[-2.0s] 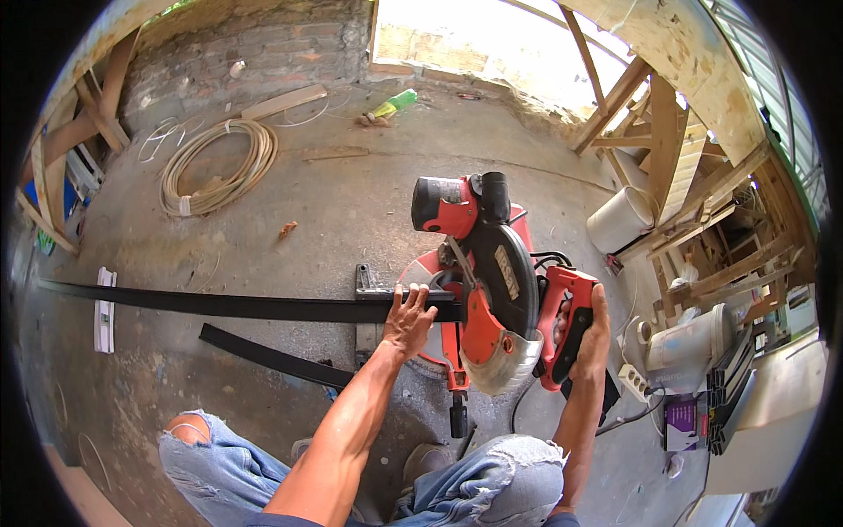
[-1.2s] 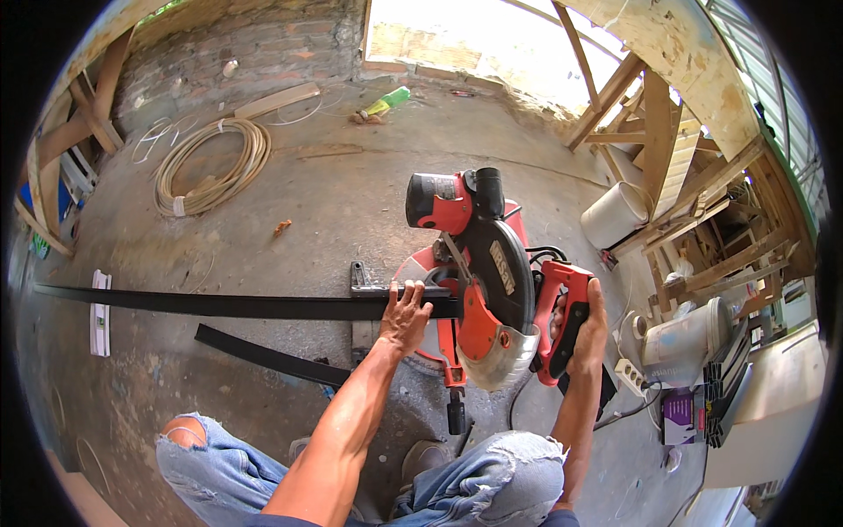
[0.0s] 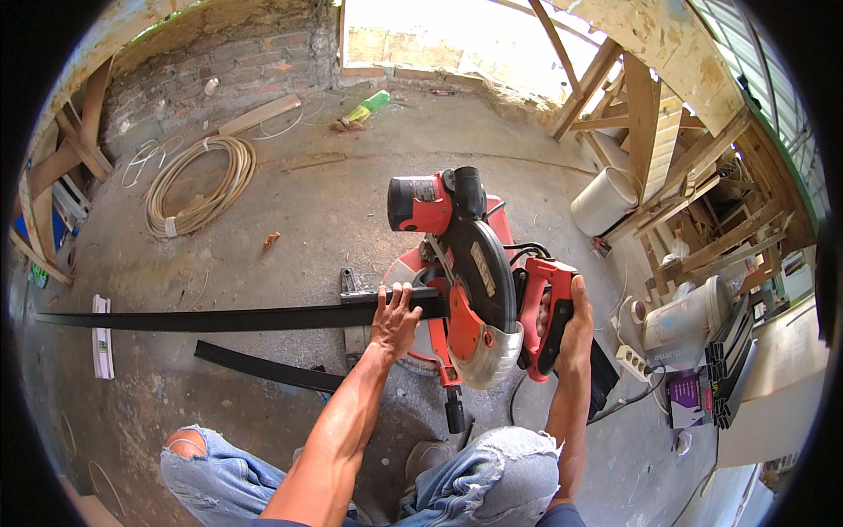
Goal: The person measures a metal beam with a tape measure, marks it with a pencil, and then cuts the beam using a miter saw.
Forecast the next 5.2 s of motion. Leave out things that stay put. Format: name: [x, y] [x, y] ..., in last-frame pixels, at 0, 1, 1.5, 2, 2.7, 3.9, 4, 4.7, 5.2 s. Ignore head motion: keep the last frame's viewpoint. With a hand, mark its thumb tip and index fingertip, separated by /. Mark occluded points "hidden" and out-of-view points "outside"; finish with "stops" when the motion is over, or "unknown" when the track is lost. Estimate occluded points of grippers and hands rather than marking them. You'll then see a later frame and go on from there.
right hand: [584, 277]/[546, 299] [582, 283]/[544, 304] [581, 283]/[542, 304] [580, 285]/[541, 305] [580, 292]/[541, 311] [582, 293]/[544, 311] [582, 293]/[544, 311] [581, 299]/[542, 313] [578, 309]/[542, 318]

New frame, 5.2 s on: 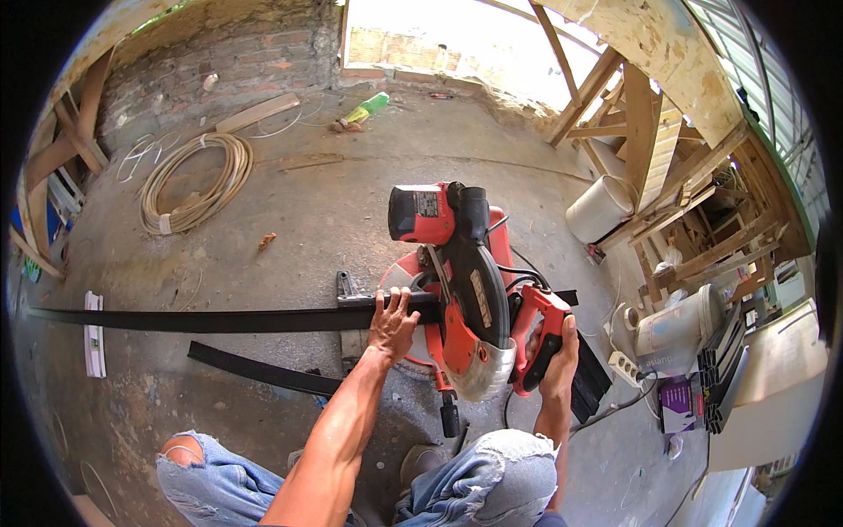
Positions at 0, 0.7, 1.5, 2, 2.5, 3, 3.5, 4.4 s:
red and black miter saw: [465, 291] [465, 290] [463, 293] [461, 297] [467, 285] [463, 266] [461, 239] [469, 256]
left hand: [411, 328]/[412, 316] [410, 328]/[413, 315] [410, 328]/[412, 317] [410, 328]/[413, 316] [409, 325]/[405, 317] [398, 327]/[401, 315] [375, 329]/[378, 314] [201, 307]/[206, 312]
right hand: [575, 317]/[539, 325] [578, 315]/[539, 325] [574, 325]/[535, 333] [566, 341]/[529, 344] [575, 289]/[536, 307] [546, 181]/[535, 200] [551, 161]/[534, 174] [375, 342]/[369, 311]

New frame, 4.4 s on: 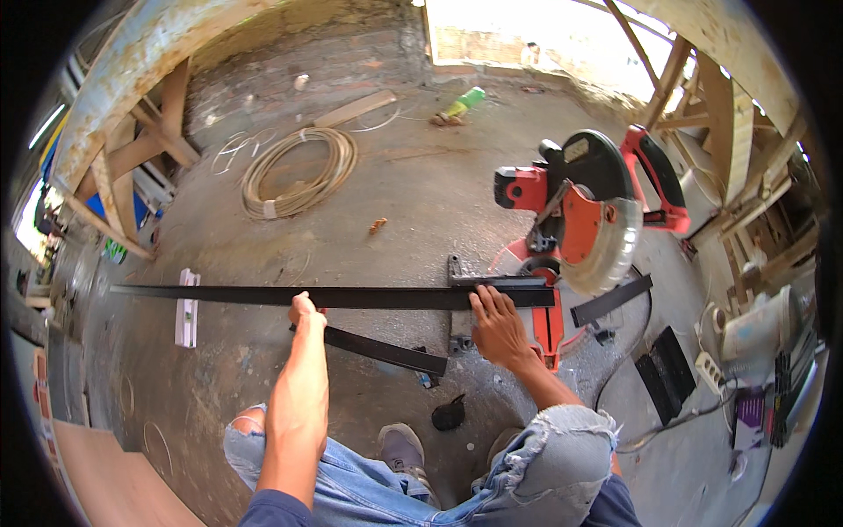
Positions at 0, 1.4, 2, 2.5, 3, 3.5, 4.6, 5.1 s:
long black metal beam: [336, 298] [286, 362] stops
short black metal beam piece: [611, 300] [667, 321] [674, 319] [456, 267] [404, 246] [360, 224] [349, 182] [256, 218]
black and yellow tape measure: [448, 415] [448, 415] [448, 415] [448, 415] [448, 415] hidden [430, 201] [519, 309]
left hand: [303, 288]/[307, 293] [250, 233]/[230, 241] [425, 316]/[438, 281] [493, 330]/[500, 305] [451, 281]/[450, 269] [406, 248]/[399, 233] [419, 206]/[415, 211] [260, 181]/[265, 191]
right hand: [480, 324]/[476, 294] [611, 349]/[625, 337] [614, 372]/[621, 362] [494, 368]/[488, 344] [485, 379]/[471, 352] [469, 418]/[437, 405] [431, 241]/[453, 185] [527, 322]/[515, 297]

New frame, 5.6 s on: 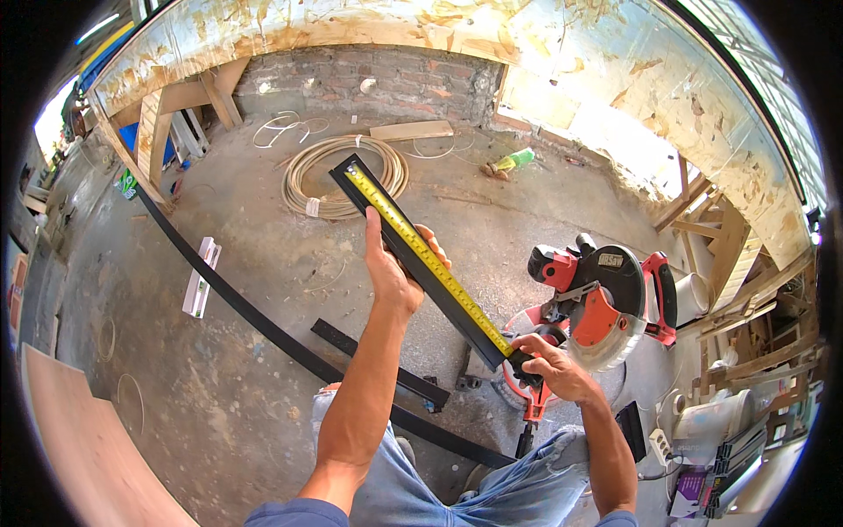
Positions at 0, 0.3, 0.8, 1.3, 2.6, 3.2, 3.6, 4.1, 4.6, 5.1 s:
short black metal beam piece: [421, 263] [420, 265] [400, 262] [367, 264] [387, 271] [426, 309] [456, 340] [461, 336] [483, 343] [459, 339]
black and yellow tape measure: [524, 364] [521, 363] [525, 350] [546, 338] [558, 334] [493, 424] hidden hidden hidden [483, 425]
left hand: [358, 215]/[421, 230] [362, 214]/[427, 233] [330, 211]/[391, 222] [269, 215]/[308, 216] [294, 215]/[364, 217] [363, 264]/[392, 272] [393, 309]/[417, 308] [401, 309]/[419, 307] [485, 345]/[487, 326] [504, 361]/[505, 351]
right hand: [526, 364]/[515, 348] [519, 363]/[508, 346] [520, 358]/[511, 336] [529, 358]/[531, 319] [542, 346]/[541, 311] [472, 436]/[476, 416] [518, 363]/[503, 367] [521, 351]/[509, 361] [516, 350]/[506, 361] [672, 344]/[668, 341]

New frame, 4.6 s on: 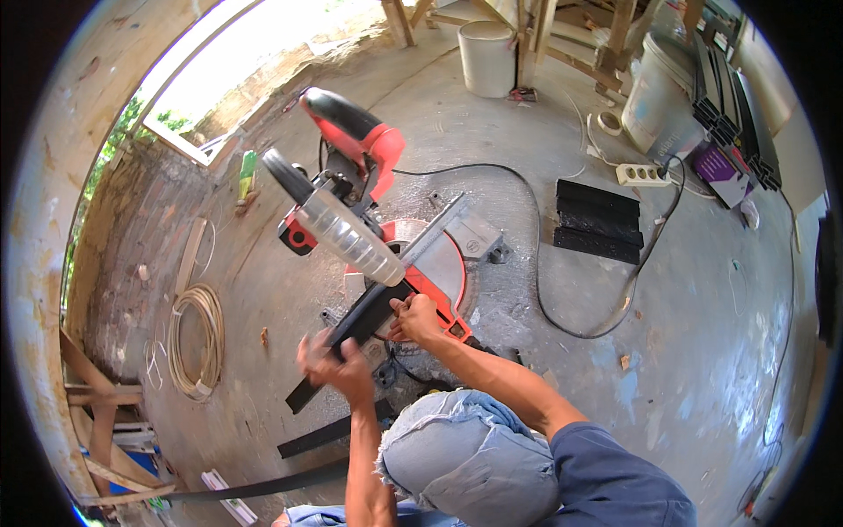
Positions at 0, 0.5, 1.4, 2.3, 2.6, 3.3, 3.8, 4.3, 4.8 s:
red and black miter saw: [361, 235] [361, 235] [400, 254] [405, 253] [405, 253] [408, 252] [409, 252] [406, 253] [400, 256]
left hand: [349, 343]/[324, 334] [396, 319]/[385, 312] [409, 310]/[399, 302] [410, 309]/[399, 302] [412, 309]/[399, 302] [409, 310]/[400, 302] stops
right hand: [391, 300]/[396, 317] [417, 136]/[422, 135] [482, 232]/[480, 171] [487, 234]/[492, 178] [486, 233]/[492, 178] [483, 228]/[496, 187] [480, 215]/[472, 197] [469, 205]/[463, 203] [473, 163]/[459, 205]

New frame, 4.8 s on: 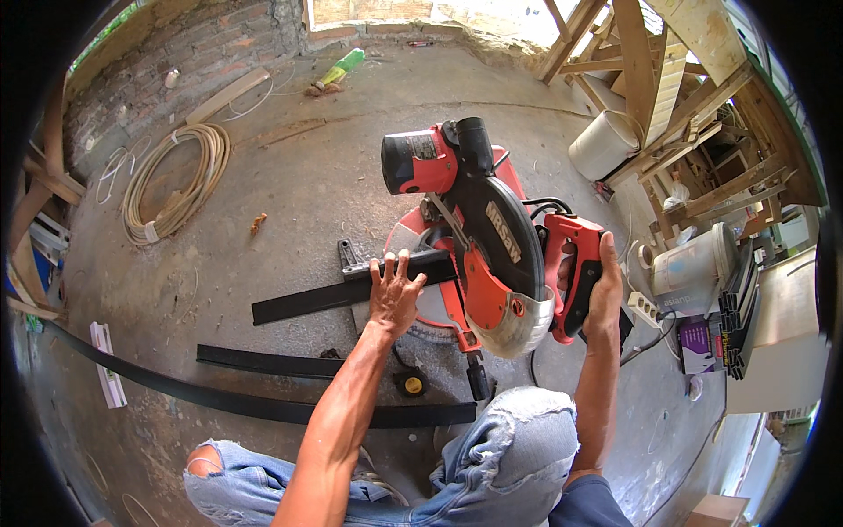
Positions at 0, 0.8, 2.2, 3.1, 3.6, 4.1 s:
right hand: [615, 234]/[570, 248] [612, 192]/[579, 220] [608, 195]/[573, 223] [607, 205]/[572, 231] [606, 211]/[569, 238] [605, 215]/[569, 237]

